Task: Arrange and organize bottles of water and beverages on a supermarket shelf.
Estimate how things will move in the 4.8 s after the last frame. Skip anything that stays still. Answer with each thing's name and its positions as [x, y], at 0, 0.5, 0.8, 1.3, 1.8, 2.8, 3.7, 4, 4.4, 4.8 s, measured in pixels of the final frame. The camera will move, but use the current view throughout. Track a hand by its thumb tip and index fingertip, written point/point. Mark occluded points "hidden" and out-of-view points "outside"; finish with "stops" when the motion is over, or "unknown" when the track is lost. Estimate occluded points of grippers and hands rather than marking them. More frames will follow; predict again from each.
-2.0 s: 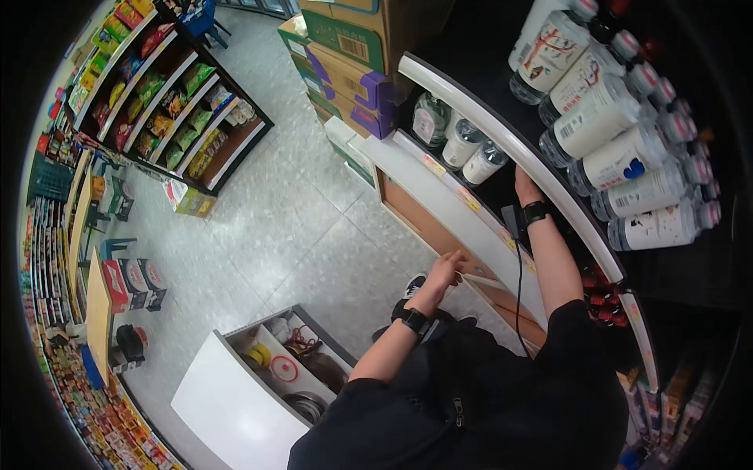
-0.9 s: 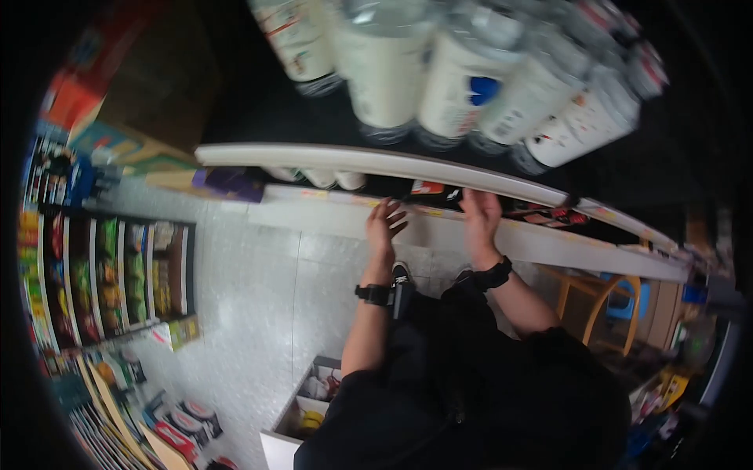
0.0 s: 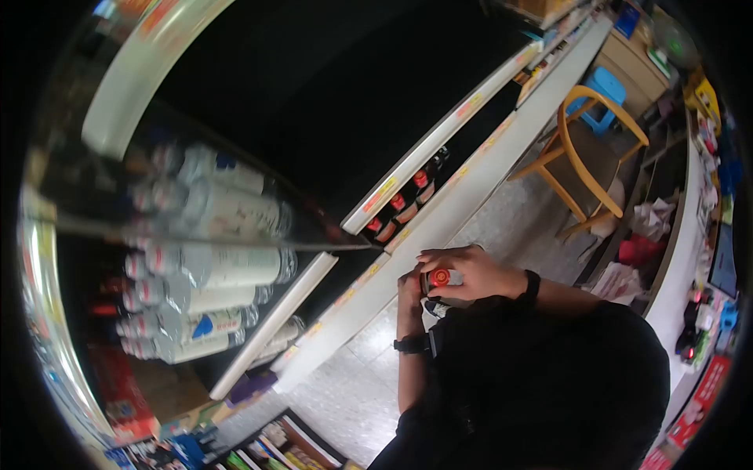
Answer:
small dark bottle with red cap and orange label: [439, 280] [463, 198] [459, 182] [457, 179] [446, 174] [443, 161] stops
left hand: [420, 264]/[430, 272] [437, 195]/[457, 187] [431, 177]/[450, 169] [434, 172]/[447, 165] [429, 173]/[444, 167] [408, 248]/[420, 239] [459, 311]/[469, 306] [451, 314]/[462, 308] [379, 303]/[386, 294] unknown
right hand: [435, 293]/[432, 273] [476, 190]/[479, 173] [467, 174]/[472, 158] [462, 168]/[468, 151] [452, 165]/[457, 151] [446, 170]/[457, 151] [471, 306]/[472, 294] [466, 310]/[466, 298] [423, 299]/[424, 289] [404, 276]/[409, 267]

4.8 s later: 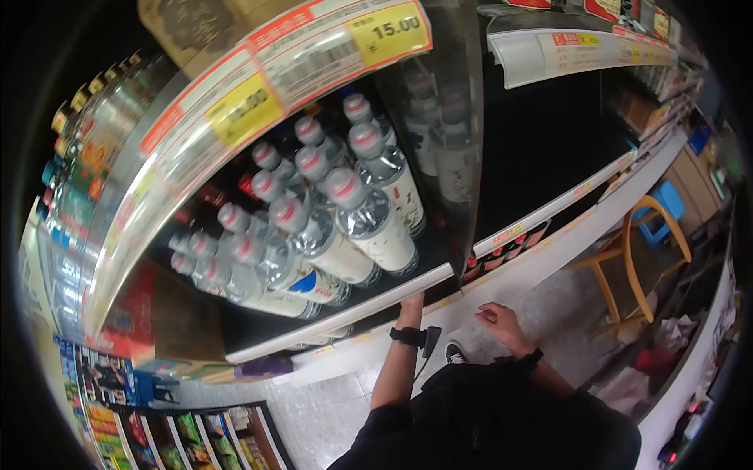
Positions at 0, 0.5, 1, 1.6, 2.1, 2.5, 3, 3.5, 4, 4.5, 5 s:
small dark bottle with red cap and orange label: hidden hidden hidden [418, 304] [500, 311] [574, 254] [573, 211] [556, 213] [556, 212] [553, 213] [550, 216]
right hand: [476, 317]/[481, 311] [471, 313]/[477, 306] [465, 314]/[472, 307] [442, 320]/[436, 307] [514, 316]/[504, 313] [575, 261]/[566, 258] [572, 212]/[561, 210] [559, 203]/[541, 207] [566, 197]/[549, 211] [552, 211]/[542, 206] [557, 211]/[542, 215]

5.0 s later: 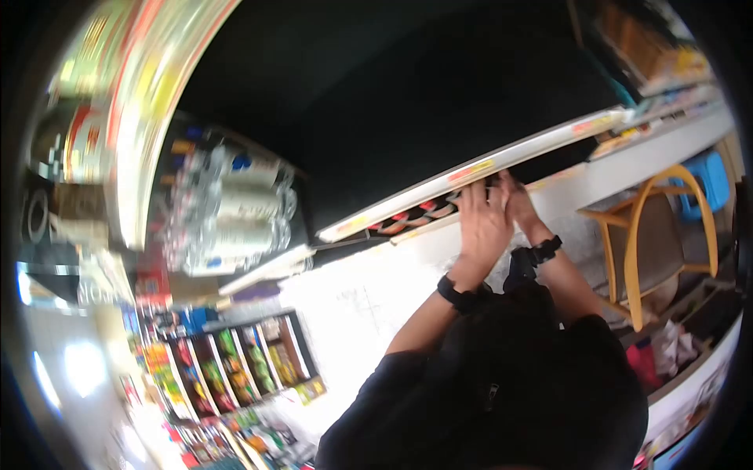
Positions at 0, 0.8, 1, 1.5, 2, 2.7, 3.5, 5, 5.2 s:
clear glass bottle with gold cap: hidden [262, 266] [262, 266] [262, 266] [262, 266] [262, 272] [254, 280] [352, 297] [391, 318]
left hand: [516, 205]/[509, 186] [399, 333]/[404, 330] [386, 332]/[395, 329] [371, 304]/[384, 306] [305, 301]/[316, 295] [263, 273]/[274, 269] [260, 274]/[271, 267] [342, 286]/[360, 284] [375, 299]/[396, 302]
right hand: [514, 172]/[500, 171] [425, 306]/[426, 304] [420, 310]/[421, 309] [391, 292]/[394, 287] [284, 308]/[278, 291] [245, 272]/[254, 269] [237, 283]/[238, 274] [299, 315]/[300, 307] [355, 328]/[359, 321]

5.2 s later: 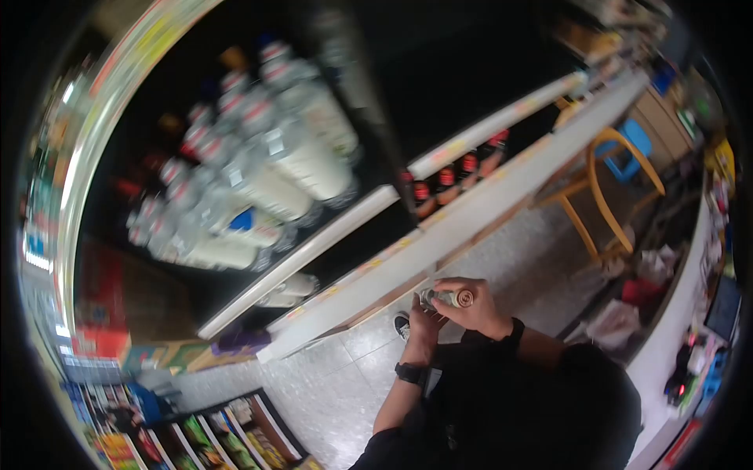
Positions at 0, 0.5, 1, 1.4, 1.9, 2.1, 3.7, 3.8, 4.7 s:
clear glass bottle with gold cap: [447, 298] [523, 245] [535, 141] [527, 122] [527, 110] hidden hidden hidden hidden
left hand: [417, 292]/[437, 290] [485, 237]/[498, 248] [503, 138]/[522, 143] [494, 129]/[503, 126] [502, 118]/[504, 120] [503, 108]/[507, 110] [500, 109]/[502, 110] [498, 125]/[497, 126] [502, 208]/[501, 219]
right hand: [438, 298]/[440, 286] [533, 230]/[535, 225] [536, 137]/[539, 131] [530, 119]/[531, 111] [527, 99]/[526, 95] [516, 96]/[518, 95] [518, 110]/[519, 106] [527, 110]/[527, 107] [522, 192]/[520, 190]

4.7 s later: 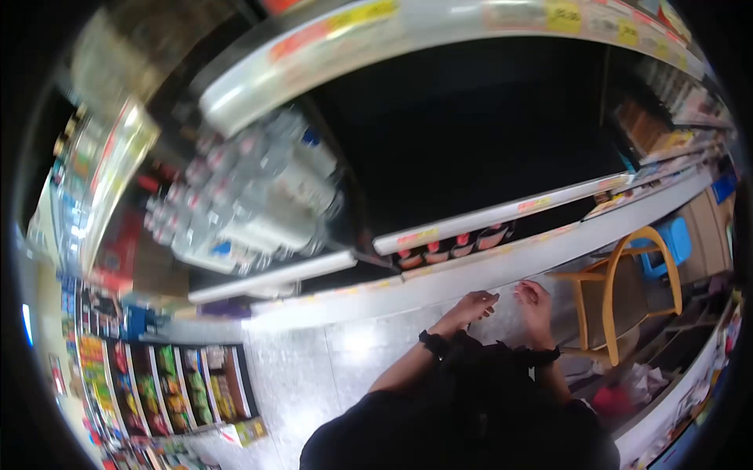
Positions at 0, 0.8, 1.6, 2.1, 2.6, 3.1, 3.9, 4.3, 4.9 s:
water bottle with white label: hidden [277, 274] [276, 274] [304, 291] [408, 325] [547, 319] [586, 205] [587, 204] [581, 196]
left hand: [497, 293]/[494, 300] [389, 338]/[398, 340] [295, 305]/[308, 306] [284, 292]/[298, 291] [382, 306]/[395, 314] [515, 302]/[516, 298] [562, 193]/[569, 201] [569, 182]/[573, 188] [568, 244]/[565, 245]
right hand: [524, 287]/[524, 283] [420, 332]/[424, 324] [266, 283]/[275, 264] [297, 304]/[310, 282] [397, 339]/[418, 316] [541, 337]/[566, 319] [587, 201]/[603, 195] [590, 193]/[602, 188] [598, 280]/[598, 277]

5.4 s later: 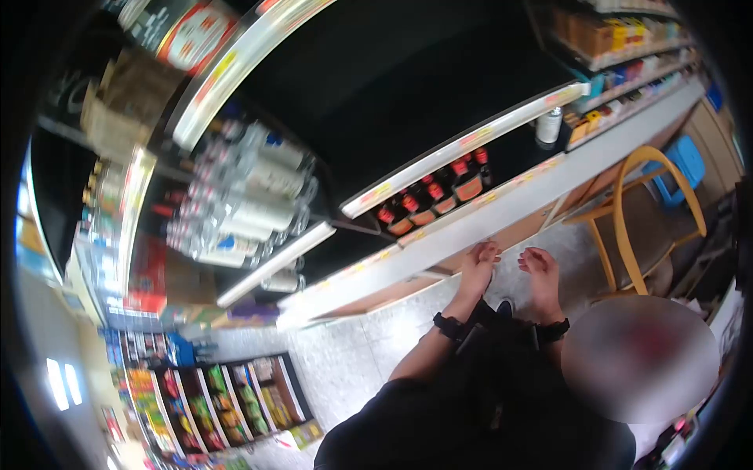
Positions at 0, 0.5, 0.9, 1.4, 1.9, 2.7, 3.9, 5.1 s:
water bottle with white label: [282, 281] [282, 281] [282, 281] [276, 276] [288, 271] [460, 275] [537, 144] hidden
left hand: [494, 248]/[497, 246] [376, 282]/[383, 279] [311, 297]/[320, 296] [293, 312]/[304, 309] [285, 295]/[298, 290] [431, 269]/[443, 270] [512, 150]/[523, 152] [515, 145]/[510, 137]
right hand: [530, 252]/[527, 250] [416, 269]/[418, 267] [314, 283]/[317, 267] [260, 283]/[267, 266] [276, 279]/[283, 266] [447, 285]/[469, 268] [536, 147]/[552, 132] [532, 116]/[531, 115]

